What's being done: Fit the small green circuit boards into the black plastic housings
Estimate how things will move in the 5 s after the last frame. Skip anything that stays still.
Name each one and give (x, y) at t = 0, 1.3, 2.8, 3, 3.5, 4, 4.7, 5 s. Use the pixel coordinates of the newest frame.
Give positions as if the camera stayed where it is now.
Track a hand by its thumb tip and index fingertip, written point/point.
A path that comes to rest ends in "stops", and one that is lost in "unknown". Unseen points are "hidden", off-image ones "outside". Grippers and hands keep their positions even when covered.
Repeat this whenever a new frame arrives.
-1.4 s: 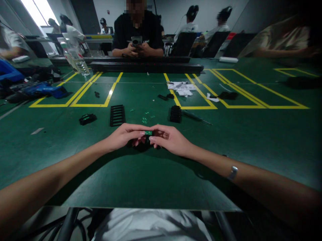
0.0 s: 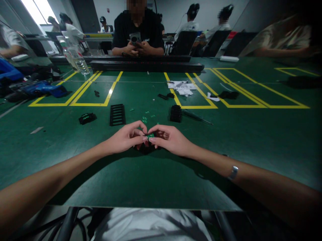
small green circuit board: (150, 136) (150, 138) (151, 140) (151, 140) (151, 141) stops
left hand: (148, 139)/(146, 135) (150, 146)/(148, 140) (150, 149)/(150, 139) stops

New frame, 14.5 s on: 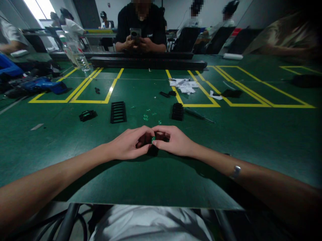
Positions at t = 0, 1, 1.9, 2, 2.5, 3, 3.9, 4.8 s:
right hand: (153, 143)/(147, 138) (153, 143)/(148, 138) (153, 143)/(148, 139) (153, 142)/(148, 138) (152, 142)/(149, 139) (151, 138)/(148, 138) (153, 134)/(148, 138) (153, 143)/(149, 139)

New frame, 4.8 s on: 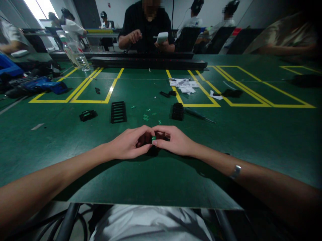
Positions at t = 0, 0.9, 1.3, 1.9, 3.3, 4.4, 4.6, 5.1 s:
right hand: (153, 143)/(149, 138) (153, 142)/(148, 138) (152, 142)/(148, 138) (154, 142)/(146, 137) (155, 132)/(150, 138) (154, 142)/(145, 136) stops

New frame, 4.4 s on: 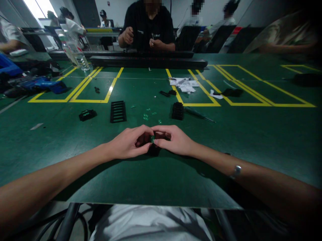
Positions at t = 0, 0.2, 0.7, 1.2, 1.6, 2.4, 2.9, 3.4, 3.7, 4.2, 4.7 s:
left hand: (151, 146)/(153, 137) (151, 146)/(153, 137) (151, 146)/(152, 136) (151, 143)/(153, 131) (151, 141)/(155, 131) stops
right hand: (154, 141)/(145, 135) (154, 142)/(146, 136) (154, 141)/(146, 136) (154, 141)/(146, 131) (154, 141)/(146, 126) stops

